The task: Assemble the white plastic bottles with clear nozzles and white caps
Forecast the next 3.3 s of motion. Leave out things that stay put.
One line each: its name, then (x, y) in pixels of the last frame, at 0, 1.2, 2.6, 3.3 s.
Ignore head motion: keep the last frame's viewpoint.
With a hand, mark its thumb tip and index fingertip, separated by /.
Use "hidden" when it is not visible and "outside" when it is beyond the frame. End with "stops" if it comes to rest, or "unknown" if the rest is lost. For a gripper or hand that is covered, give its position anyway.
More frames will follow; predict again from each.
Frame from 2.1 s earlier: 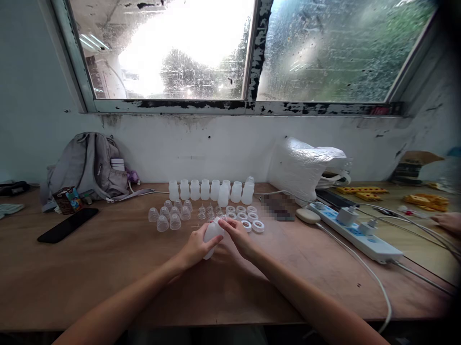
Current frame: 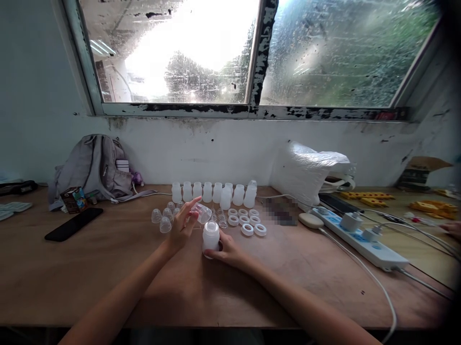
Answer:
white plastic bottle with nozzle: (211, 240) (212, 240) (208, 242) (212, 230)
clear dome cap: (203, 213) (213, 214) (208, 225) (213, 215)
left hand: (197, 212)/(201, 198) (208, 223)/(208, 214) (213, 236)/(210, 221) (216, 240)/(213, 226)
right hand: (207, 253)/(205, 233) (208, 249)/(206, 223) (203, 255)/(203, 241) (209, 248)/(210, 229)

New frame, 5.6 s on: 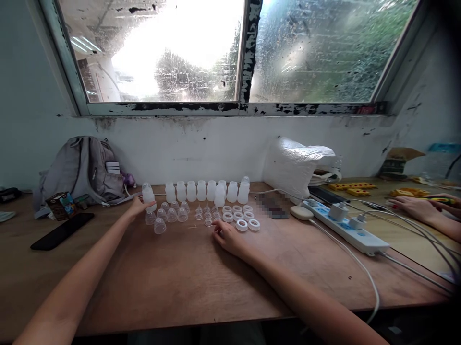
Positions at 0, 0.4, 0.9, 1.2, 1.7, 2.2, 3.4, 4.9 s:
clear dome cap: (160, 226) (160, 220) (195, 234) (189, 233) (168, 223) stops
white screw ring: (228, 218) (228, 218) (228, 218) (228, 218) (228, 218) (226, 220) (214, 225) (207, 230)
clear silicone nozzle: (208, 222) (208, 222) (208, 222) (208, 222) (208, 222) (208, 222) (210, 241) (207, 226)
right hand: (216, 233)/(212, 227) (219, 228)/(215, 224) (217, 232)/(214, 221) (217, 231)/(215, 220) (232, 218)/(231, 212) (231, 225)/(228, 219) (216, 228)/(216, 224) (213, 234)/(210, 228)

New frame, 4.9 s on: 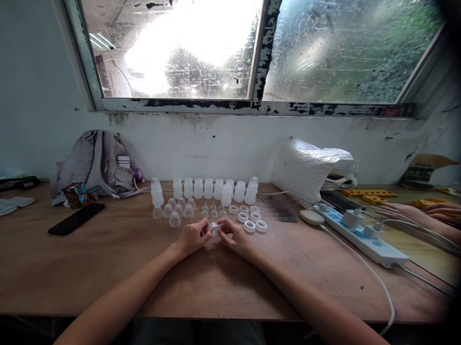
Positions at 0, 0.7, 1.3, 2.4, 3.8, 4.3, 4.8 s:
left hand: (212, 230)/(209, 232) (214, 229)/(214, 231) (215, 228)/(214, 230) (213, 241)/(219, 228) (211, 221)/(210, 221) (214, 226)/(213, 224) (210, 222)/(209, 221)
right hand: (219, 231)/(216, 225) (219, 229)/(215, 228) (217, 229)/(215, 228) (224, 229)/(223, 227) (217, 232)/(217, 215) (215, 233)/(215, 220) (224, 212)/(227, 204)

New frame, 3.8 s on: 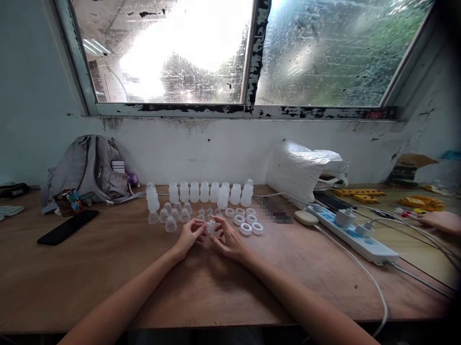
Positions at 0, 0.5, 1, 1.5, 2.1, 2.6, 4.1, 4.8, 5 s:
white screw ring: (211, 228) (213, 231) (206, 227) (204, 223) (201, 220) (203, 222) stops
clear silicone nozzle: (211, 223) (212, 227) (202, 227) (200, 223) (196, 221) (198, 222) (200, 222) (197, 228) (197, 223)
white plastic bottle: (223, 198) (223, 198) (223, 198) (222, 197) (217, 220) (217, 223) (219, 228) (216, 233) (216, 232)
left hand: (207, 226)/(206, 225) (210, 230)/(210, 228) (206, 226)/(205, 225) (203, 223)/(202, 220) (197, 216)/(199, 225) (199, 218)/(199, 227) (202, 226)/(204, 219) (199, 220)/(200, 225) (201, 224)/(201, 217)
right hand: (213, 237)/(213, 219) (211, 237)/(211, 224) (220, 216)/(223, 208) (218, 198)/(226, 201) (219, 226)/(219, 214) (220, 229)/(216, 217) (218, 232)/(219, 225) (214, 236)/(215, 229) (215, 230)/(214, 230)

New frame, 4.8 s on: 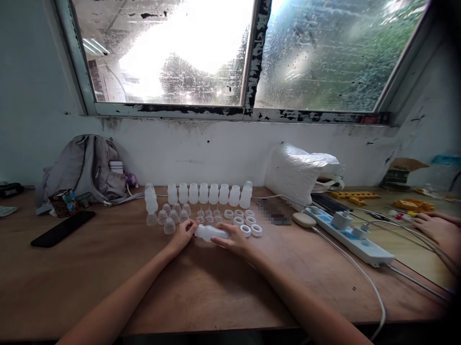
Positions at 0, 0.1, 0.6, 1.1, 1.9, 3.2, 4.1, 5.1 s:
clear dome cap: (169, 226) (169, 226) (169, 226) (169, 226) (169, 226) (169, 226) (169, 226) (191, 221)
white screw ring: (201, 231) (201, 227) (200, 220) (200, 228) (201, 223) (196, 231) (198, 226) (202, 222)
clear silicone nozzle: (196, 230) (196, 225) (195, 217) (195, 226) (197, 220) hidden (193, 221) (196, 222)
white plastic bottle: (215, 235) (216, 234) (214, 227) (214, 233) (215, 231) (207, 238) (209, 240) (217, 226)
left hand: (199, 222)/(200, 227) (200, 226)/(200, 218) (197, 222)/(192, 208) (197, 223)/(194, 213) (200, 222)/(203, 219) (199, 221)/(202, 222) (200, 221)/(204, 223) (189, 215)/(189, 215)
right hand: (214, 238)/(214, 231) (214, 232)/(213, 232) (213, 232)/(214, 227) (211, 238)/(213, 227) (215, 230)/(212, 228) (204, 247)/(206, 233) (208, 234)/(205, 236) (218, 223)/(221, 220)

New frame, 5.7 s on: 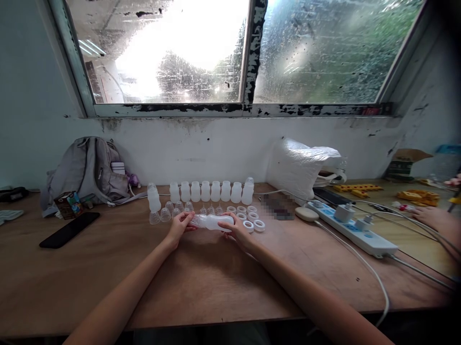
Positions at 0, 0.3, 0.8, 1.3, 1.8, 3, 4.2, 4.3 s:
clear dome cap: (197, 221) (197, 224) (195, 233) (201, 240) (204, 242) (187, 194) (164, 184) (164, 184)
white screw ring: (203, 221) (203, 224) (200, 232) (205, 240) (207, 242) (192, 196) hidden hidden
clear silicone nozzle: (198, 221) (197, 224) (196, 233) hidden hidden hidden hidden hidden
white plastic bottle: (218, 223) (218, 226) (216, 231) (221, 239) (223, 241) (206, 205) (165, 197) (165, 197)
left hand: (195, 213)/(195, 216) (193, 213)/(196, 218) (196, 215)/(201, 224) (205, 225)/(209, 228) (207, 230)/(213, 232) (189, 189)/(188, 188) (169, 184)/(165, 180) (169, 184)/(166, 181)
right hand: (220, 222)/(223, 217) (219, 224)/(221, 218) (216, 229)/(219, 225) (228, 230)/(227, 231) (228, 233)/(227, 233) (226, 218)/(225, 215) (218, 224)/(217, 229) (218, 224)/(217, 230)

